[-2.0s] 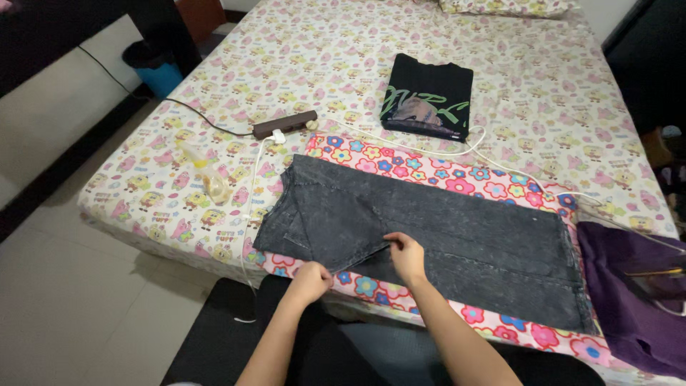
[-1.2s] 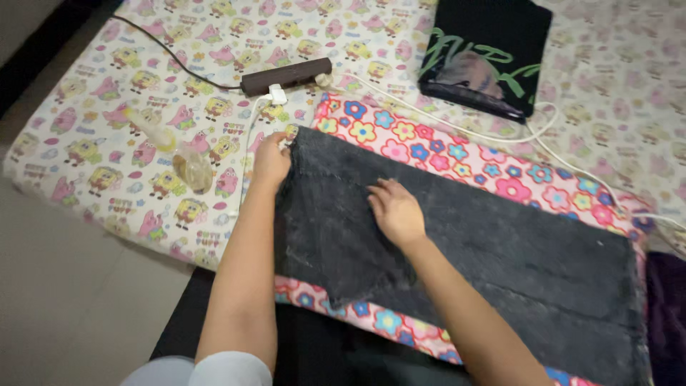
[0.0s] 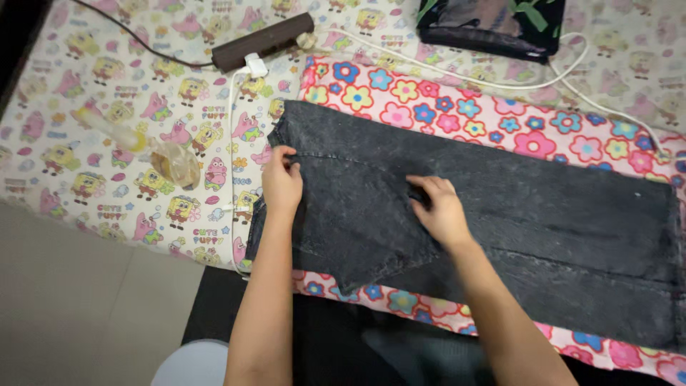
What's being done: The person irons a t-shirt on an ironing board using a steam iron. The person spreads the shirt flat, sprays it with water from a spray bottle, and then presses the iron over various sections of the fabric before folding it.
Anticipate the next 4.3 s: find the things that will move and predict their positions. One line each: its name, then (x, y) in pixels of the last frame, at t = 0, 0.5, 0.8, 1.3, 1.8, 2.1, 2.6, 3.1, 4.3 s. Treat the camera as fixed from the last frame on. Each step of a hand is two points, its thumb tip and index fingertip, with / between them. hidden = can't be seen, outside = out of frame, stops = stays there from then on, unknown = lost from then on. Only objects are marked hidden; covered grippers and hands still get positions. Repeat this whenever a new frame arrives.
dark grey printed t-shirt: (461, 225) (472, 224) (465, 223) (478, 248) (488, 256) (482, 242) (465, 228) (462, 222) (467, 240)
left hand: (298, 164)/(292, 153) (390, 238)/(376, 192) (376, 295)/(370, 241) (333, 296)/(330, 279) (325, 282)/(325, 271) (308, 148)/(304, 150) (312, 177)/(304, 160) (343, 153)/(328, 121) (421, 220)/(420, 192)
right hand: (414, 203)/(410, 180) (418, 174)/(412, 174) (411, 230)/(406, 215) (427, 273)/(416, 257) (433, 256)/(425, 248) (398, 154)/(412, 139) (397, 177)/(398, 154) (349, 173)/(357, 137) (433, 232)/(420, 215)

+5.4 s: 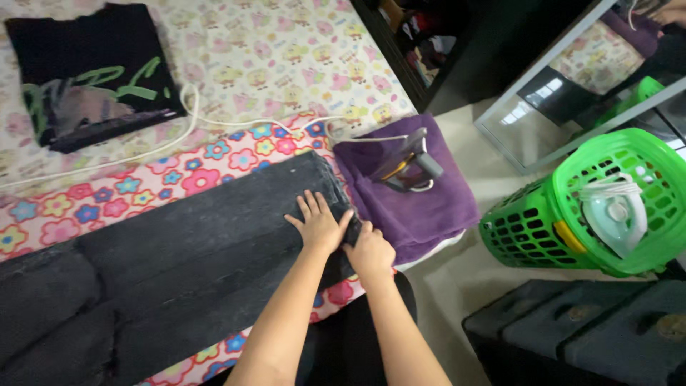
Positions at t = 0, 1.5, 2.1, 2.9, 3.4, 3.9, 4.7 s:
dark grey printed t-shirt: (171, 273) (52, 332) (9, 342) (25, 358) outside (139, 252) (149, 304)
left hand: (353, 211)/(316, 192) outside outside (115, 246)/(115, 224) outside (108, 357)/(99, 352) (136, 348)/(132, 326)
right hand: (344, 247)/(366, 226) outside outside (151, 354)/(166, 330) (30, 118)/outside (255, 285)/(238, 266) (192, 320)/(191, 300)

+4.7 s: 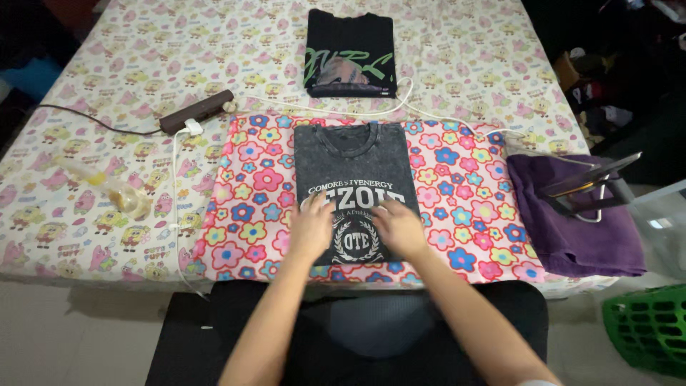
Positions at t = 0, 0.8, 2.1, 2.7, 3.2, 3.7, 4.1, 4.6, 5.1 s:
black and silver iron: (590, 188) (590, 188) (590, 188) (569, 166) (378, 238) (393, 221) (315, 163) (298, 126) (319, 148)
left hand: (331, 223)/(332, 208) (333, 202)/(323, 179) (343, 211)/(328, 188) (420, 269)/(426, 242) (312, 257)/(299, 230) (303, 234)/(298, 226) (318, 197)/(290, 179) (315, 192)/(292, 179) (317, 199)/(291, 184)
right hand: (374, 220)/(374, 209) (334, 207)/(345, 185) (399, 221)/(411, 194) (568, 176)/(590, 169) (368, 248)/(378, 230) (394, 228)/(407, 209) (313, 171)/(325, 157) (301, 147)/(308, 132) (322, 163)/(332, 146)

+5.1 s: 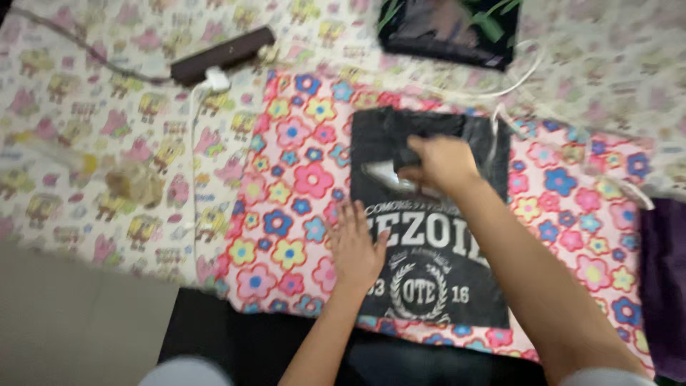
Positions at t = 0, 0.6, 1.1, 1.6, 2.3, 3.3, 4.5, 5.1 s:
black and silver iron: (413, 177) (509, 145) (524, 144) (505, 281) (470, 361) outside hidden hidden
cream plug on white cord: (268, 53) (268, 53) (268, 53) (268, 53) (268, 53) (268, 53) (280, 44) (278, 26)
left hand: (388, 230)/(354, 201) (415, 168)/(384, 133) (410, 175)/(381, 142) (380, 273)/(359, 246) (358, 258)/(346, 246) (512, 303)/(520, 263) (255, 29)/(251, 8) unknown
right hand: (401, 178)/(419, 153) (471, 142)/(498, 133) (478, 137)/(502, 122) (458, 247)/(479, 227) (440, 324)/(443, 292) outside (285, 60)/(298, 56) (273, 32)/(289, 40)

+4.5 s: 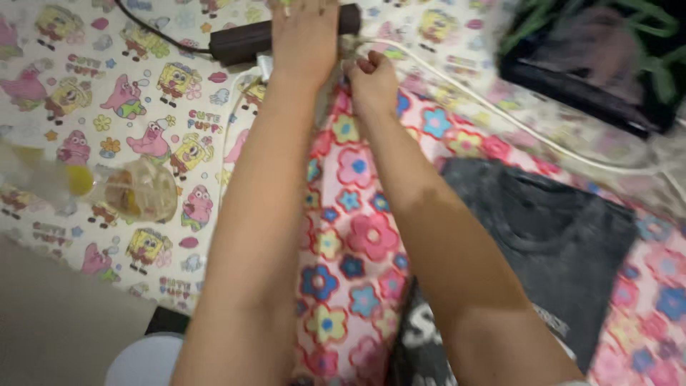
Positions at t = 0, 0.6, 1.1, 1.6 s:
cream plug on white cord: (352, 47) (356, 28) (384, 8) hidden
right hand: (351, 67)/(367, 63) (348, 32)/(364, 44) (412, 51)/(402, 49) outside

